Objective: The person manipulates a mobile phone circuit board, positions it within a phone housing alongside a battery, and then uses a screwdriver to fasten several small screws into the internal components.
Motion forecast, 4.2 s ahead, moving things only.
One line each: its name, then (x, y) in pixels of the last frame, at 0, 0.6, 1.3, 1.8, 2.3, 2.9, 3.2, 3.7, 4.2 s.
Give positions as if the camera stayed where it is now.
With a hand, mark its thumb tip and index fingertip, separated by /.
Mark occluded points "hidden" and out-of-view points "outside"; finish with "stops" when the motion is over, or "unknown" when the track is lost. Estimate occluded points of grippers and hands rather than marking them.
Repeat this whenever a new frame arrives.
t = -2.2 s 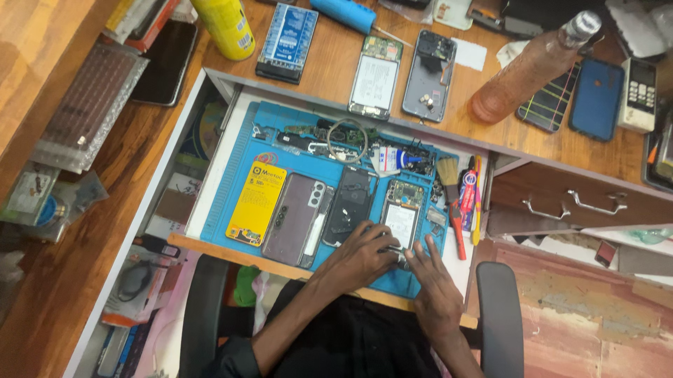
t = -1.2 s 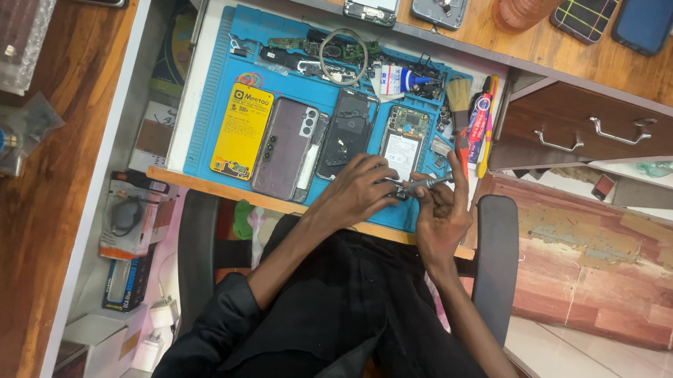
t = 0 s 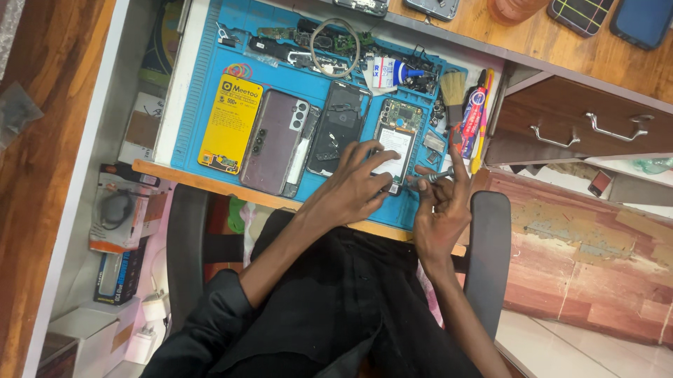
small precision screwdriver: (429, 177) (432, 177) (426, 178) (415, 176) (399, 186) (407, 184) (411, 183) (418, 181) (416, 180)
left hand: (384, 195)/(382, 187) (382, 194)/(377, 187) (381, 191)/(380, 181) (333, 156)/(330, 148) (361, 183)/(358, 169) (373, 200)/(372, 182) (379, 198)/(377, 183) (364, 183)/(361, 174) (385, 195)/(380, 185)
right hand: (422, 180)/(455, 146) (420, 178)/(455, 146) (421, 181)/(452, 148) (409, 180)/(436, 143) (386, 187)/(404, 168) (412, 193)/(401, 173) (412, 195)/(403, 171) (411, 184)/(445, 153) (407, 184)/(439, 150)

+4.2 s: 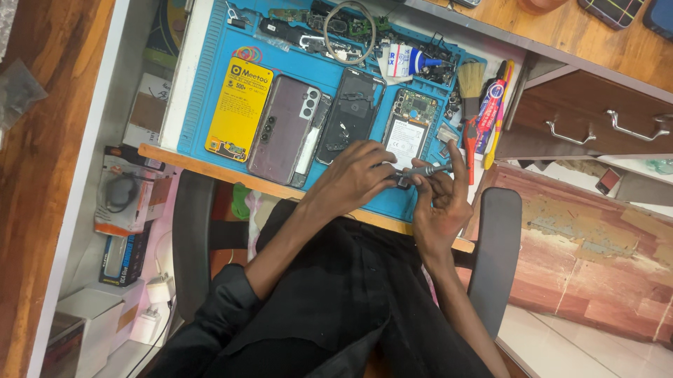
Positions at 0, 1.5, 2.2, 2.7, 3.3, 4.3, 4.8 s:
small precision screwdriver: (427, 171) (393, 180) (408, 179) (409, 171) (381, 173) (382, 175) (411, 168)
left hand: (393, 186)/(389, 175) (384, 188)/(384, 174) (387, 186)/(388, 175) (346, 147)/(345, 136) (376, 186)/(376, 171) (372, 186)/(376, 175) (352, 158)/(354, 147)
right hand: (418, 175)/(453, 142) (405, 184)/(396, 164) (408, 182)/(431, 156) (405, 176)/(427, 141) (405, 185)/(387, 166) (395, 188)/(388, 166) (408, 174)/(436, 138)

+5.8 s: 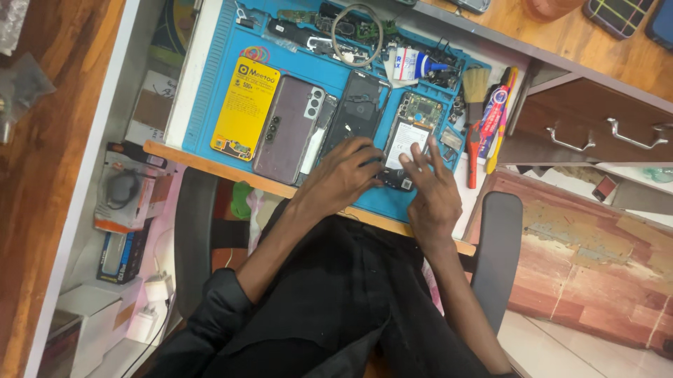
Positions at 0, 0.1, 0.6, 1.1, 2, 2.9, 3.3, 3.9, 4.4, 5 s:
small precision screwdriver: (404, 173) (405, 172) (407, 168) (455, 169) (459, 167) (460, 168) (468, 167) (468, 189) (465, 188) (463, 184)
small black phone speaker module: (396, 181) (396, 181) (396, 181) (396, 181) (396, 181) (403, 185) (399, 185) (350, 123) (356, 133) (349, 149)
left hand: (380, 187)/(379, 168) (379, 187)/(378, 170) (378, 179)/(378, 169) (355, 156)/(354, 148) (392, 188)/(397, 172) (390, 184)/(387, 178) (387, 178)/(387, 172) (349, 133)/(347, 125) (353, 136)/(351, 129) (361, 142)/(354, 141)
right hand: (425, 175)/(406, 152) (417, 177)/(405, 157) (405, 173)/(431, 139) (445, 170)/(490, 143) (447, 168)/(490, 141) (448, 169)/(491, 143) (457, 165)/(498, 142) (448, 198)/(465, 181) (448, 192)/(460, 178) (452, 187)/(461, 172)

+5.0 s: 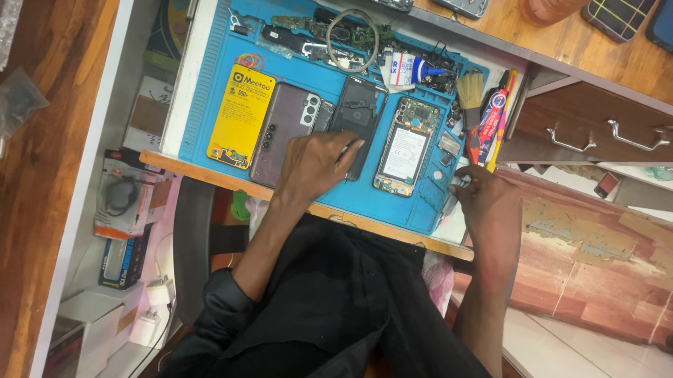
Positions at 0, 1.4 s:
right hand: (452, 186)/(461, 170) (416, 168)/(433, 149)

